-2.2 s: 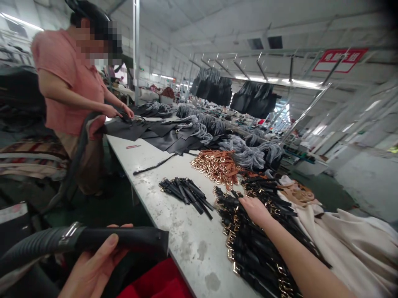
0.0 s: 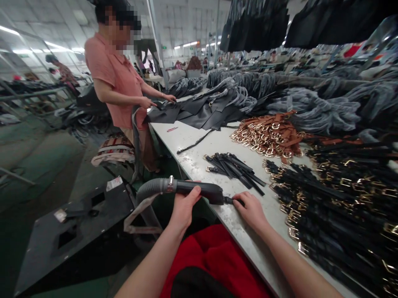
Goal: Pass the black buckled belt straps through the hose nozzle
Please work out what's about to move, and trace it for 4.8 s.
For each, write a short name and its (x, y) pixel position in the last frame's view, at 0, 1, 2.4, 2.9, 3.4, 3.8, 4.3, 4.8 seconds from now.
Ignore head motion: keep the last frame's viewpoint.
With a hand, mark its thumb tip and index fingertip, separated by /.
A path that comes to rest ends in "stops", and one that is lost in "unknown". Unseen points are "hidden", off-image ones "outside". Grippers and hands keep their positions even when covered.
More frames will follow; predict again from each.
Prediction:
black hose nozzle: (199, 191) (199, 188) (207, 200) (177, 204) (174, 208) (189, 202) (220, 199) (208, 198)
black buckled belt strap: (236, 202) (235, 202) (239, 212) (237, 209) (235, 209) (234, 209) (239, 209) (235, 208)
left hand: (199, 187)/(196, 184) (203, 185)/(198, 181) (206, 196)/(200, 192) (173, 200)/(168, 195) (168, 204)/(164, 200) (189, 199)/(184, 194) (220, 198)/(215, 192) (210, 196)/(206, 191)
right hand: (234, 201)/(233, 201) (236, 200)/(234, 202) (238, 212)/(235, 209) (233, 211)/(232, 204) (216, 205)/(222, 205) (236, 207)/(232, 206) (236, 206)/(233, 203) (236, 206)/(232, 203)

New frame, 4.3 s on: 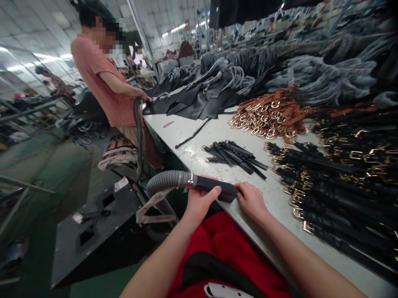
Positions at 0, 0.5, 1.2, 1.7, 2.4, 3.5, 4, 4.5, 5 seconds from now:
black hose nozzle: (215, 187) (203, 187) (170, 189) (166, 189) (172, 192) (210, 168) (178, 185) (185, 184) (203, 170)
black buckled belt strap: hidden hidden hidden (225, 161) (237, 184) (239, 182) (236, 181) (238, 184) (239, 184)
left hand: (214, 186)/(209, 181) (204, 185)/(201, 181) (163, 184)/(164, 181) (158, 185)/(159, 183) (161, 188)/(161, 184) (210, 166)/(206, 164) (174, 181)/(171, 178) (180, 180)/(178, 177) (206, 166)/(205, 164)
right hand: (237, 192)/(233, 189) (237, 191)/(233, 189) (246, 192)/(243, 192) (227, 159)/(225, 157) (241, 182)/(239, 179) (240, 180)/(237, 180) stops

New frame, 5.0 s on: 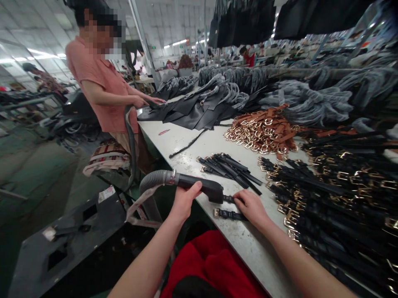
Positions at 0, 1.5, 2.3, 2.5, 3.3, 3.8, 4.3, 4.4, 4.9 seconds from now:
black hose nozzle: (200, 186) (168, 208) (200, 190) (195, 191) (213, 184) (187, 197) (220, 192) (217, 191) (198, 202)
black buckled belt strap: (234, 215) (234, 215) (234, 215) (234, 215) (234, 215) (234, 215) (234, 215) (234, 215) (242, 217)
black buckled belt strap: (235, 200) (232, 201) (238, 199) (238, 200) (240, 199) (239, 206) (243, 204) (242, 205) (243, 211)
left hand: (204, 182)/(202, 179) (164, 203)/(163, 199) (198, 188)/(196, 184) (190, 185)/(190, 182) (211, 179)/(207, 177) (187, 192)/(185, 187) (221, 189)/(215, 184) (219, 187)/(212, 182) (198, 201)/(193, 195)
right hand: (236, 199)/(234, 199) (229, 192)/(229, 190) (239, 200)/(237, 198) (240, 200)/(237, 198) (239, 199)/(237, 198) (242, 205)/(239, 203) (244, 204)/(240, 202) (244, 204)/(240, 202) (246, 214)/(244, 213)

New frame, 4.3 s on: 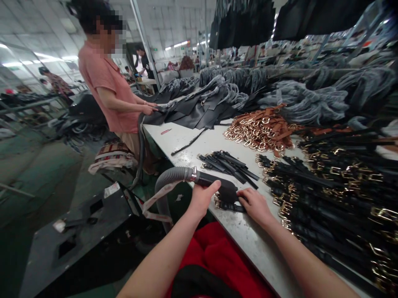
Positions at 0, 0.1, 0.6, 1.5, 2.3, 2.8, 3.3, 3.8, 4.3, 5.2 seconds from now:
black hose nozzle: (216, 185) (214, 183) (196, 193) (175, 195) (165, 206) (168, 196) (162, 199) (189, 198) (206, 195) (179, 208)
black buckled belt strap: (237, 209) (237, 209) (238, 210) (238, 211) (296, 178) (290, 177) hidden hidden hidden hidden
black buckled belt strap: (239, 199) (238, 199) (238, 204) (239, 206) (298, 173) (291, 171) hidden hidden hidden hidden
black buckled belt strap: hidden hidden hidden hidden hidden hidden (214, 174) (230, 206) (232, 201) (224, 205)
left hand: (216, 181)/(212, 178) (215, 179)/(209, 176) (196, 191)/(192, 187) (174, 189)/(172, 188) (160, 200)/(161, 196) (163, 190)/(162, 188) (153, 192)/(153, 190) (186, 193)/(184, 190) (202, 195)/(199, 189) (174, 206)/(171, 200)
right hand: (239, 199)/(236, 197) (240, 198)/(237, 197) (242, 207)/(240, 206) (241, 214)/(241, 207) (298, 177)/(289, 178) (289, 177)/(288, 174) (216, 175)/(214, 175) (226, 206)/(224, 204) (229, 203)/(226, 200) (220, 206)/(217, 200)

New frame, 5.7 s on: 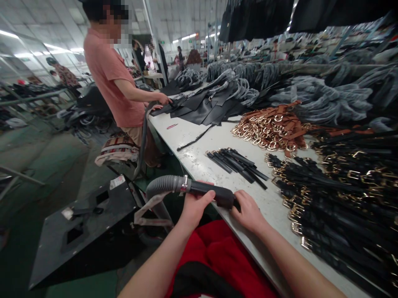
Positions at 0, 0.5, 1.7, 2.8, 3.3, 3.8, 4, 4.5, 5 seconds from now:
black hose nozzle: (211, 192) (212, 191) (186, 196) (209, 199) (183, 197) (168, 197) (166, 195) (180, 187) (209, 178)
black buckled belt strap: (237, 203) (234, 203) (236, 204) (242, 214) stops
black buckled belt strap: hidden hidden hidden hidden hidden hidden (219, 165) (236, 190) (238, 187)
left hand: (209, 192)/(205, 186) (218, 190)/(213, 183) (183, 193)/(179, 187) (213, 195)/(210, 190) (180, 193)/(177, 188) (160, 192)/(161, 188) (159, 190)/(161, 189) (175, 182)/(173, 180) (210, 174)/(208, 172)
right hand: (234, 207)/(231, 203) (236, 207)/(231, 202) (233, 205)/(234, 203) (243, 210)/(238, 206) (245, 211)/(240, 208) (230, 179)/(225, 173) (220, 168)/(217, 164) (236, 195)/(233, 187) (238, 190)/(232, 185)

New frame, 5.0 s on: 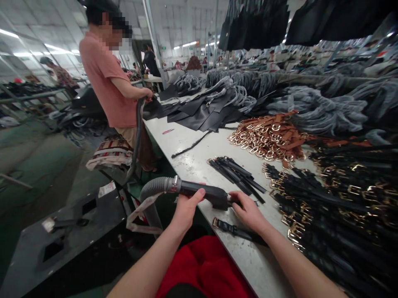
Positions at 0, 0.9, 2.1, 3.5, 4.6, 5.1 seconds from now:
black hose nozzle: (203, 193) (208, 191) (197, 195) (177, 210) (209, 197) (222, 198)
black buckled belt strap: (235, 200) (236, 198) (237, 201) (239, 207) (241, 210) (243, 208)
left hand: (204, 189)/(202, 185) (212, 189)/(209, 185) (195, 189)/(195, 186) (175, 207)/(174, 201) (210, 195)/(208, 190) (225, 199)/(221, 193)
right hand: (235, 204)/(228, 198) (237, 198)/(230, 191) (232, 203)/(230, 198) (232, 208)/(232, 205) (241, 208)/(238, 209) (241, 208)/(239, 208)

